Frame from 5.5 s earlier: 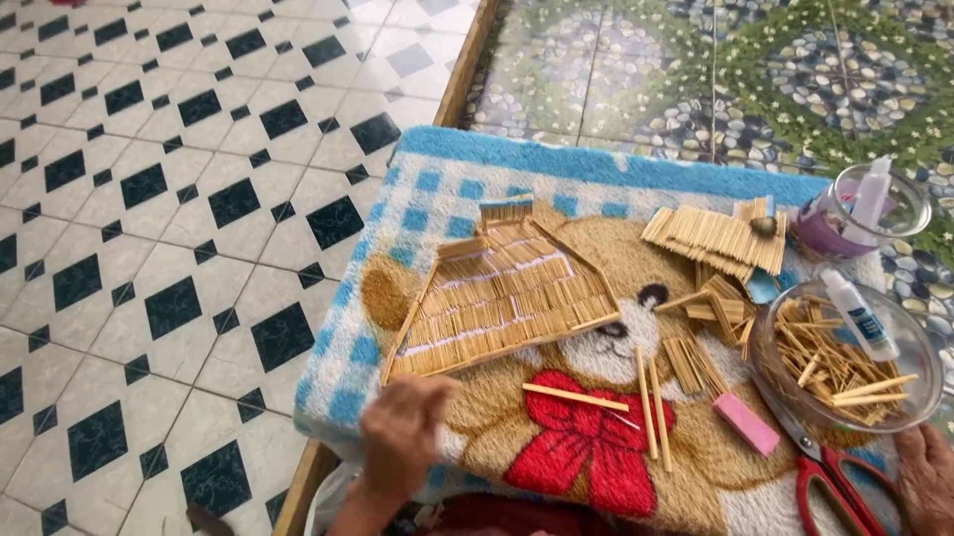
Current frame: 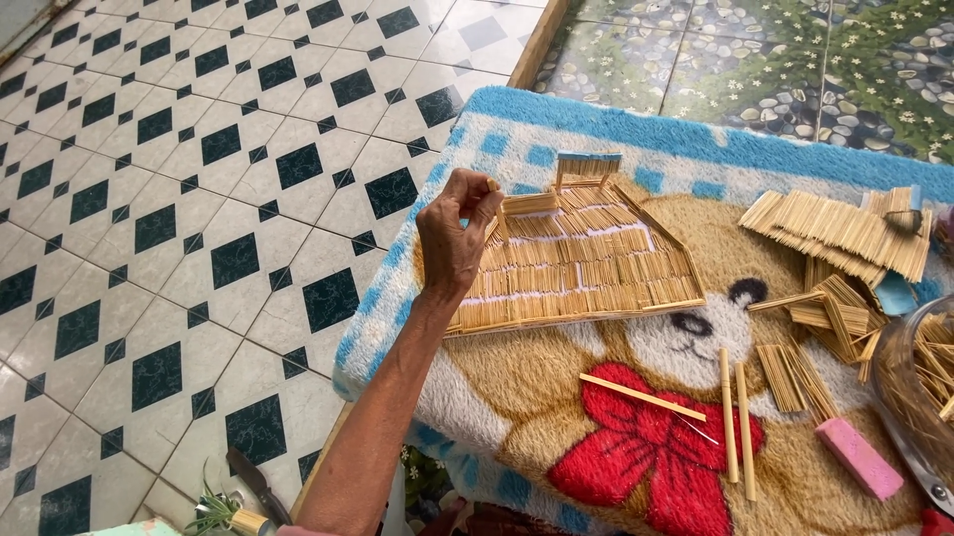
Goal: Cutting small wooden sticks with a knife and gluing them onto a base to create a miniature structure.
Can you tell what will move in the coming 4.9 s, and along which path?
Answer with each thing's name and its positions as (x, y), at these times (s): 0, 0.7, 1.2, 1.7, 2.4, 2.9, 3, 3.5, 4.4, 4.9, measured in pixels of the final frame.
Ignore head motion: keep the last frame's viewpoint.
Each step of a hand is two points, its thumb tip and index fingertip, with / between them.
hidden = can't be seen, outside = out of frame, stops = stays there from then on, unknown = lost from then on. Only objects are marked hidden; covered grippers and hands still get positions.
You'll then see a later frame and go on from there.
flat wooden stick: (495, 203) (498, 212) (497, 208) (498, 213) (658, 433) (662, 452) (655, 456) (611, 385) (638, 375) (638, 375)
flat wooden stick: (642, 396) (642, 396) (642, 396) (678, 384) (768, 423) (759, 425) (743, 418) (678, 415) stops
long wooden stick: (745, 432) (745, 432) (745, 432) (745, 432) (745, 432) (745, 432) (745, 432) (745, 432) (733, 443) (720, 451)
left hand: (499, 186)/(492, 189) (503, 198)/(497, 196) (504, 206)/(499, 206) (507, 210)/(503, 211) (694, 440)/(688, 435) (710, 461)/(706, 459) (702, 460)/(695, 463) (646, 392)/(648, 383) (780, 463)/(776, 445) (709, 400)/(709, 378)

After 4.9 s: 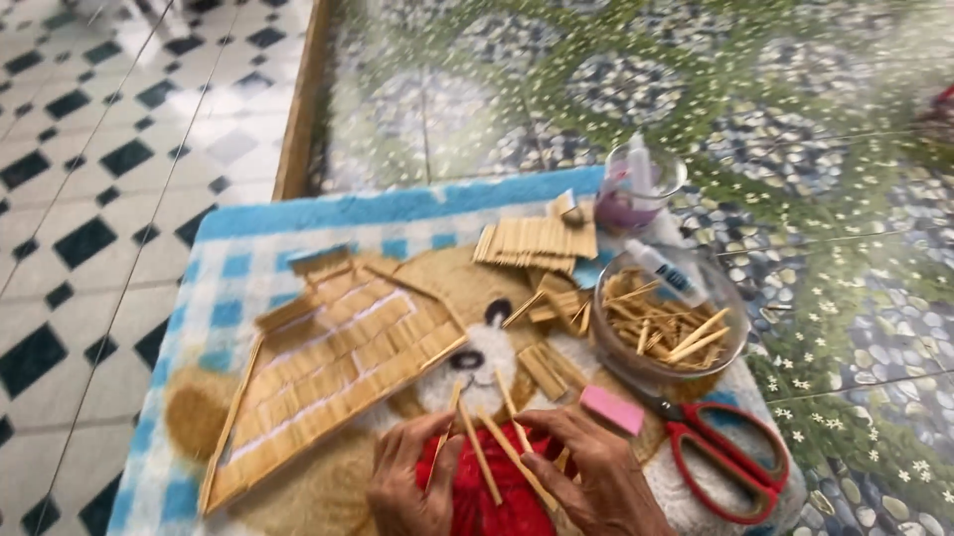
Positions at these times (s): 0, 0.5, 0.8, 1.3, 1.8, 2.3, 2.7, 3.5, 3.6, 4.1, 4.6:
white glue bottle with blue label: (666, 274) (666, 274) (667, 272) (689, 213) (480, 295) (354, 298) (306, 303) (277, 303) stops
long wooden stick: (519, 462) (504, 440) stops
left hand: (453, 439)/(452, 417) (439, 424)/(450, 417) (439, 423)/(444, 412) (428, 429)/(437, 420) (211, 405)/(216, 393) (183, 332)/(192, 325) (190, 334)/(203, 339) (196, 335)/(208, 349) stops
right hand: (527, 457)/(520, 425) (691, 169)/(696, 167) (667, 270)/(682, 260) (674, 248)/(687, 223) (468, 325)/(463, 288) (324, 324)/(338, 285) (254, 325)/(268, 288) (240, 326)/(223, 286) (246, 326)/(226, 286) (242, 328)/(222, 289) (236, 328)/(220, 291)

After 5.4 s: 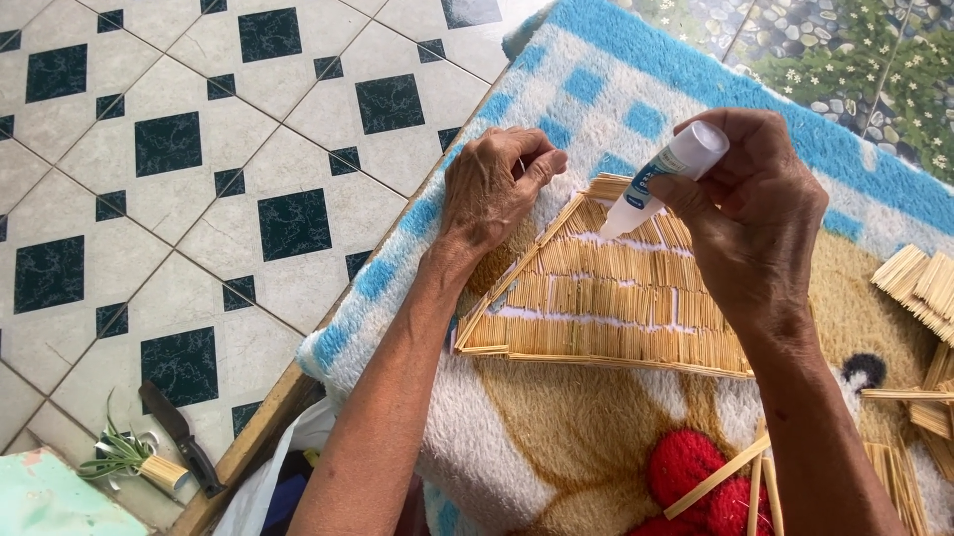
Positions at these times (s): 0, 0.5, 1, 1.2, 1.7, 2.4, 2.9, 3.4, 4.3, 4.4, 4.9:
white glue bottle with blue label: (663, 179) (661, 180) (653, 183) (652, 180) (645, 179) stops
right hand: (649, 182)/(697, 134) (647, 181)/(693, 134) (638, 180)/(683, 135) (637, 180)/(678, 135) (630, 181)/(671, 135) (627, 174)/(672, 133) (625, 185)/(669, 136) stops

